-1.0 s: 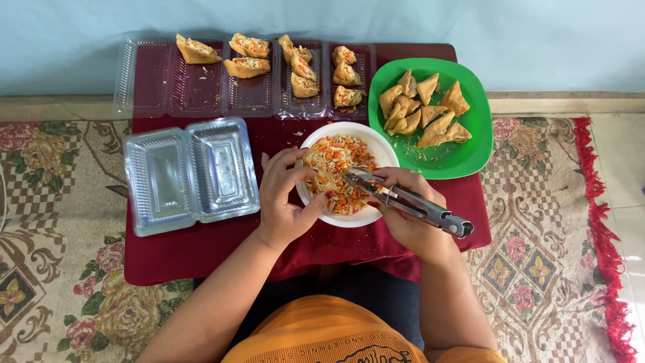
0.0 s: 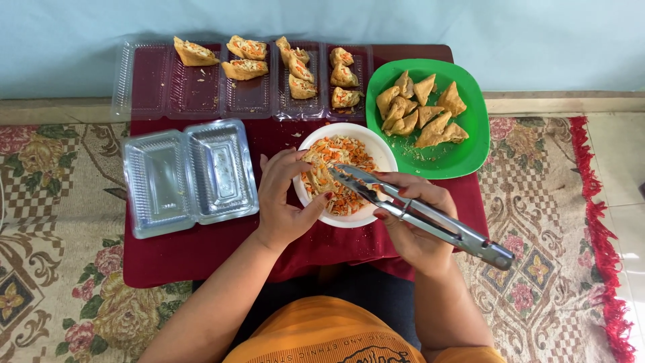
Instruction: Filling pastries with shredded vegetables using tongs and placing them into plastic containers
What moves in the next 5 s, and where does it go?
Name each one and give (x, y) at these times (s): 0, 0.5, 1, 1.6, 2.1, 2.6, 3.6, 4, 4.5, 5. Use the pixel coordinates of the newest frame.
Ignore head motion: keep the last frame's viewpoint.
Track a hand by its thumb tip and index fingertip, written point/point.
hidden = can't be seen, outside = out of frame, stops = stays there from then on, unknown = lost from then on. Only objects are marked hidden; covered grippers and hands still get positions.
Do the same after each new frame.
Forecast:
metal tongs: (418, 215) (440, 216) (435, 233) (417, 181) (386, 119) (415, 116) (400, 114) (398, 129) (400, 138) (409, 126)
fried triangular pastry with vegetable filling: (314, 175) (315, 179) (316, 183) (302, 158) (304, 126) (304, 131) (313, 140) stops
left hand: (330, 191)/(310, 169) (331, 192)/(317, 167) (330, 195)/(313, 174) (322, 179)/(293, 136) (322, 143)/(293, 105) (318, 150)/(294, 113) (322, 157)/(304, 122) (323, 158)/(304, 121) (328, 155)/(303, 120) (330, 156)/(304, 119)
right hand: (371, 207)/(402, 195) (404, 211)/(431, 199) (402, 227)/(424, 215) (378, 194)/(387, 172) (363, 141)/(361, 118) (383, 148)/(387, 118) (402, 114)/(443, 55) (421, 113)/(438, 48) (386, 171)/(385, 130) (394, 156)/(404, 117)

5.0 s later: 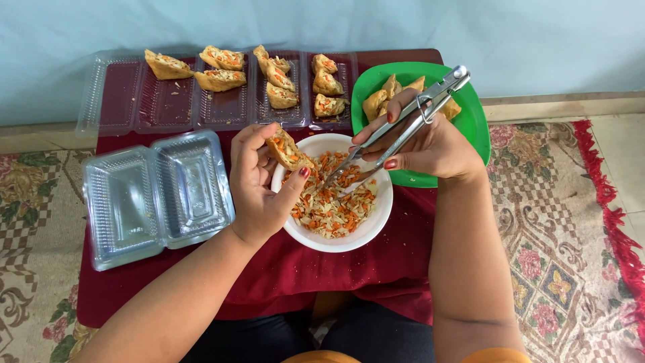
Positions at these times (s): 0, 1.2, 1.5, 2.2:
metal tongs: (397, 131) (436, 120) (422, 128) (427, 133)
fried triangular pastry with vegetable filling: (288, 151) (304, 160) stops
left hand: (307, 171)/(276, 130) (315, 185)/(299, 143) (316, 185)/(301, 141) (314, 181)/(297, 138)
right hand: (383, 167)/(390, 122) (406, 152)/(434, 112) (392, 160)/(419, 122) (383, 160)/(425, 121)

